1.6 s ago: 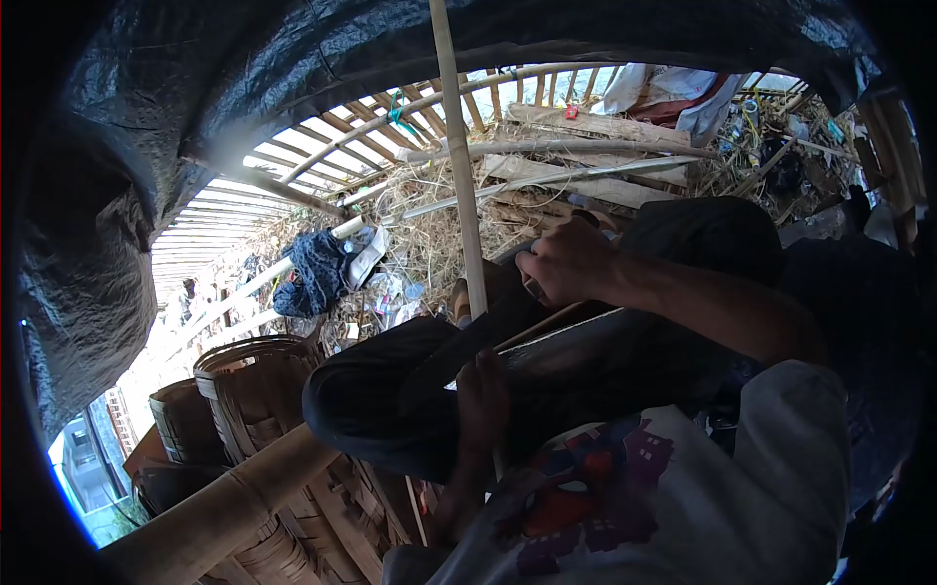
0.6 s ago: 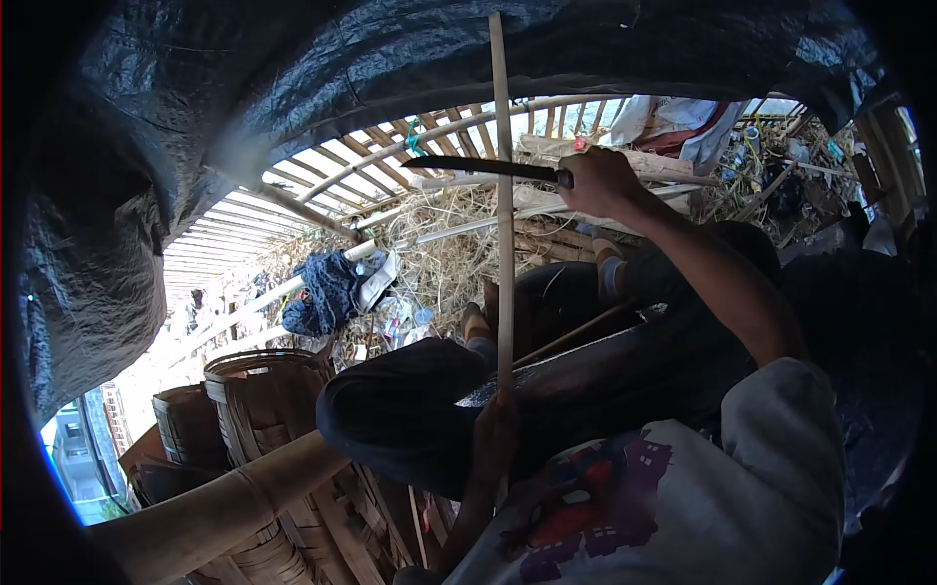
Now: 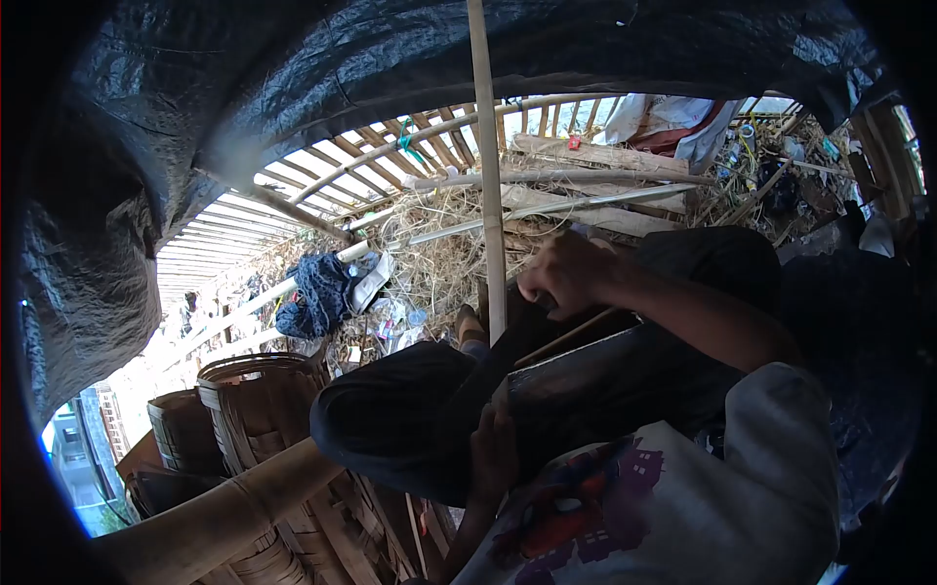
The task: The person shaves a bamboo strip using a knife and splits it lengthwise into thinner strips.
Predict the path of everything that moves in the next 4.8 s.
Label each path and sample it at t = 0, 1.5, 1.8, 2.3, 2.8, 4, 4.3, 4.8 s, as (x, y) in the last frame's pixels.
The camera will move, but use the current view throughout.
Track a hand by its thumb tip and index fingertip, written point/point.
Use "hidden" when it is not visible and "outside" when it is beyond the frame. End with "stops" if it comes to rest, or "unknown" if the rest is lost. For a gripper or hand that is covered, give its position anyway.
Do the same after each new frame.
long bamboo strip: (493, 234) (476, 261) (482, 271) (494, 240) (506, 245) (484, 265) (504, 267) (495, 279)
large knife with black handle: (505, 351) (510, 148) (481, 252) (526, 118) (485, 132) (487, 304) (504, 214) (532, 119)
left hand: (498, 409)/(499, 407) (490, 407)/(496, 403) (494, 406)/(497, 410) (497, 425)/(505, 432) (514, 399)/(520, 409) (492, 355)/(503, 361) (499, 361)/(507, 362) (483, 355)/(504, 369)
right hand: (548, 301)/(535, 283) (542, 198)/(555, 191) (533, 252)/(538, 241) (545, 162)/(564, 179) (492, 203)/(509, 220) (553, 257)/(556, 235) (571, 223)/(579, 210) (549, 168)/(566, 178)

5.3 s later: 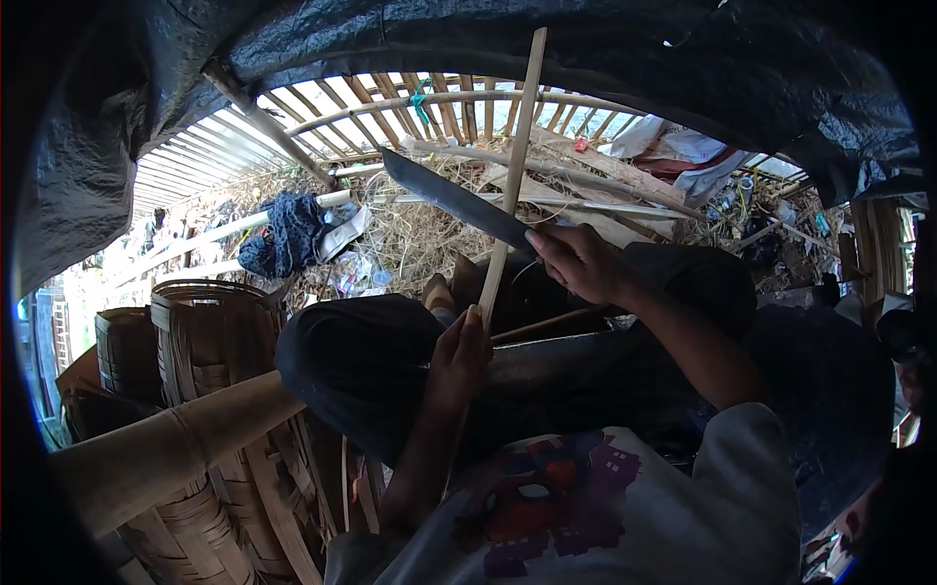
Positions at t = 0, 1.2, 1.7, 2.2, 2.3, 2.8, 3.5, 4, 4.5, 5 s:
long bamboo strip: (499, 256) (498, 268) (500, 265) (499, 268) (499, 250) (496, 263) (502, 272) (525, 268) (498, 262) (487, 252)
large knife with black handle: (480, 214) (477, 208) (471, 211) (482, 206) (456, 254) (445, 277) (506, 190) (557, 136) (523, 147) (461, 254)
left hand: (469, 306)/(488, 321) (479, 291)/(498, 306) (481, 288)/(501, 296) (481, 288)/(503, 292) (479, 289)/(501, 292) (476, 289)/(493, 299) (486, 283)/(504, 293) (495, 360)/(503, 379) (438, 406)/(453, 390) (439, 391)/(451, 375)
right hand: (537, 229)/(544, 253) (527, 250)/(533, 264) (519, 261)/(521, 276) (522, 261)/(525, 283) (520, 268)/(524, 288) (515, 289)/(516, 305) (513, 247)/(519, 259) (540, 186)/(543, 196) (563, 199)/(556, 221) (524, 272)/(524, 284)

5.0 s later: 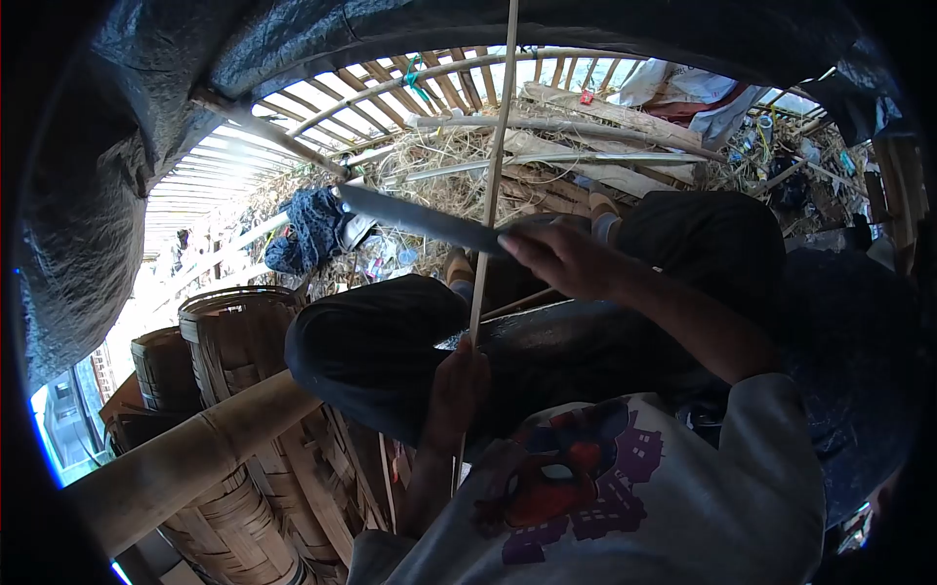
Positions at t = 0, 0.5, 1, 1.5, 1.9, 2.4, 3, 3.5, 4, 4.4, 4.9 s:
long bamboo strip: (489, 219) (485, 246) (495, 220) (489, 230) (549, 198) (703, 253) (724, 308) (686, 292) (675, 29) outside (295, 180)
large knife with black handle: (447, 227) (449, 200) (445, 226) (457, 191) (469, 312) (737, 47) hidden hidden hidden hidden (155, 142)
left hand: (456, 365)/(467, 347) (469, 306)/(485, 318) (476, 275)/(493, 309) (474, 301)/(488, 326) (506, 372)/(500, 382) (549, 416)/(527, 412) (529, 442)/(504, 432) (586, 395)/(570, 371) (579, 77)/(558, 52) (449, 107)/(431, 61) (176, 214)/(190, 142)
right hand: (512, 237)/(518, 248) (507, 226)/(517, 242) (507, 231)/(515, 246) (499, 258)/(504, 229) (541, 308)/(521, 265) (780, 147)/(790, 107) unknown

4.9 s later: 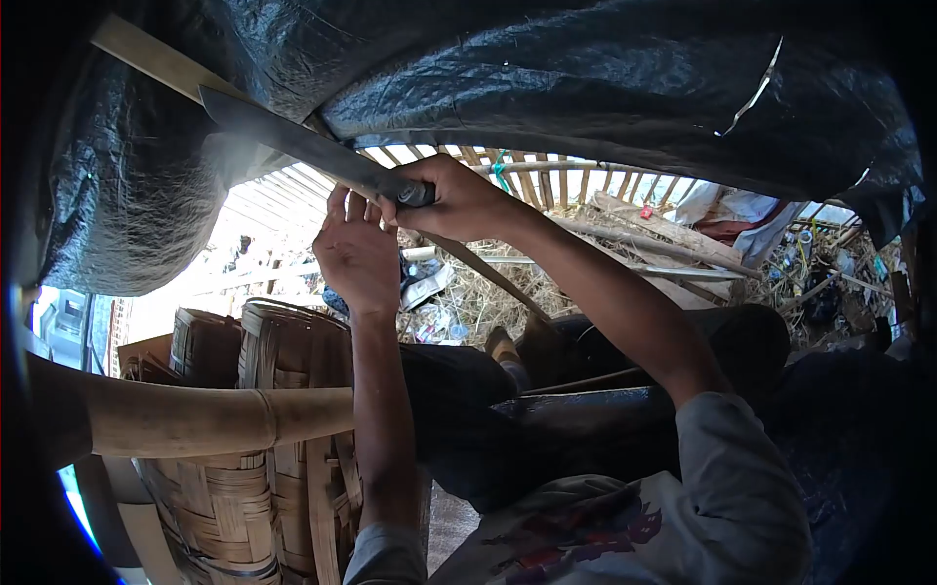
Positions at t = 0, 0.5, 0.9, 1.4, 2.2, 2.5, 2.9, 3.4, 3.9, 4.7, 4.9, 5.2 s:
long bamboo strip: (432, 234) (383, 224) (364, 249) (327, 215) (325, 192) (327, 183) (349, 218) (398, 330) (399, 354) (403, 343) (408, 345) (416, 343)
large knife with black handle: (329, 158) (521, 190) (560, 239) (553, 244) (553, 255) (551, 259) (559, 253) (535, 271) (459, 333) (429, 321) (417, 336) (422, 330)
left hand: (325, 220)/(352, 172) (317, 184)/(330, 160) (241, 225)/(300, 204) (220, 192)/(264, 172) (153, 92)/(176, 75) (150, 55)/(175, 43) (257, 191)/(292, 190) (343, 340)/(362, 320) (308, 455)/(340, 412) (309, 436)/(346, 399) (311, 440)/(350, 402) (321, 440)/(360, 399)
right hand: (397, 223)/(393, 219) (511, 265)/(502, 257) (566, 301)/(561, 297) (561, 305)/(556, 302) (558, 304)/(553, 301) (556, 308)/(551, 302) (563, 307)/(558, 302) (553, 314)/(551, 311) (492, 356)/(498, 349) (468, 347)/(474, 339) (471, 350)/(475, 342) (477, 346)/(478, 335)

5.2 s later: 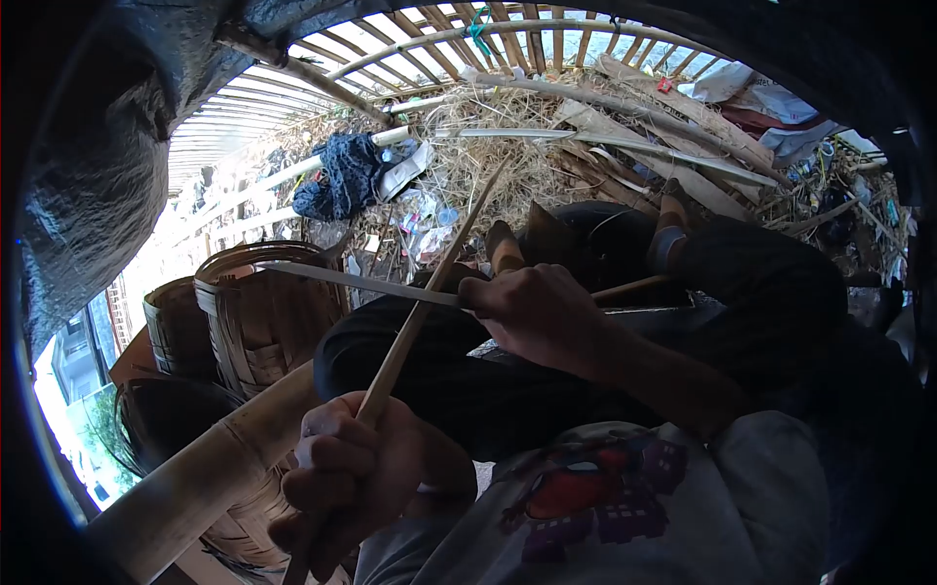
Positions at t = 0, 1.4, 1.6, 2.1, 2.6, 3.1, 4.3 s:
long bamboo strip: (388, 371) (366, 350) (366, 348) (362, 347) (350, 338) (324, 346) (543, 287)
large knife with black handle: (398, 291) (414, 240) (473, 197) (498, 185) (498, 189) (550, 185) (282, 411)
left hand: (315, 574)/(336, 510) (280, 547)/(288, 487) (279, 545)/(286, 484) (284, 545)/(276, 491) (263, 535)/(276, 479) (246, 513)/(237, 455) (273, 450)/(328, 370)
right hand: (479, 302)/(478, 286) (474, 245)/(478, 241) (502, 215)/(504, 212) (520, 198)/(520, 194) (522, 199)/(523, 196) (561, 215)/(569, 208) (554, 560)/(614, 471)

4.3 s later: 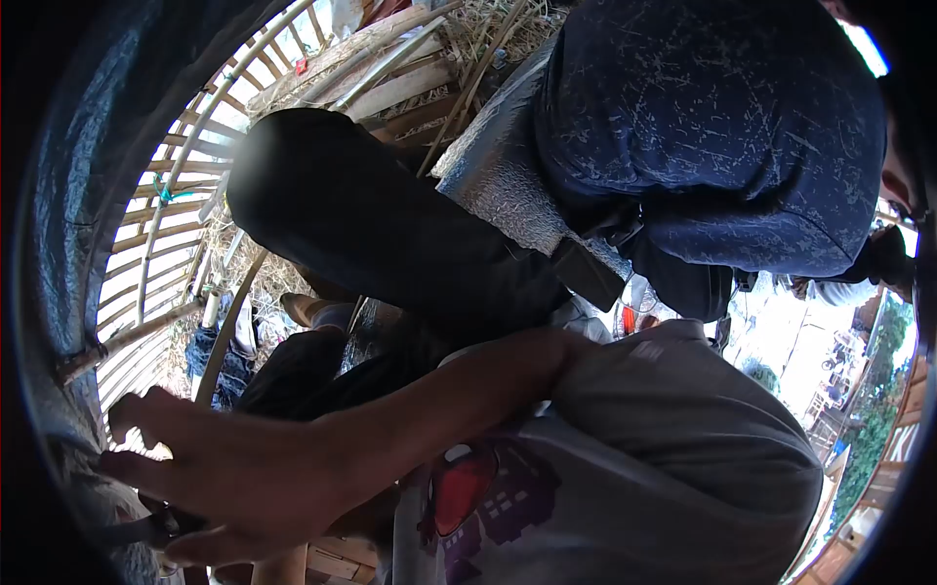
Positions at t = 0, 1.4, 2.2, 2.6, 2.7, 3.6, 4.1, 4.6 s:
long bamboo strip: (220, 351) (201, 395) (188, 421) (195, 413) (198, 414) (184, 445) (177, 470) (186, 559)
large knife with black handle: (154, 529) (164, 529) (167, 529) (166, 527) (169, 527) (175, 538) (172, 535) (156, 513)
left hand: (164, 551)/(160, 500) (166, 564)/(120, 485) (162, 565)/(122, 487) (164, 565)/(118, 487) (165, 564)/(117, 487) (174, 573)/(159, 511) (169, 574)/(130, 515) (146, 540)/(126, 512)
right hand: (199, 540)/(135, 463) (583, 297)/(595, 249) (582, 292)/(595, 249) (589, 302)/(610, 259) (589, 303)/(611, 261) (589, 275)/(591, 251) (587, 256)/(583, 241) (223, 496)/(146, 449)

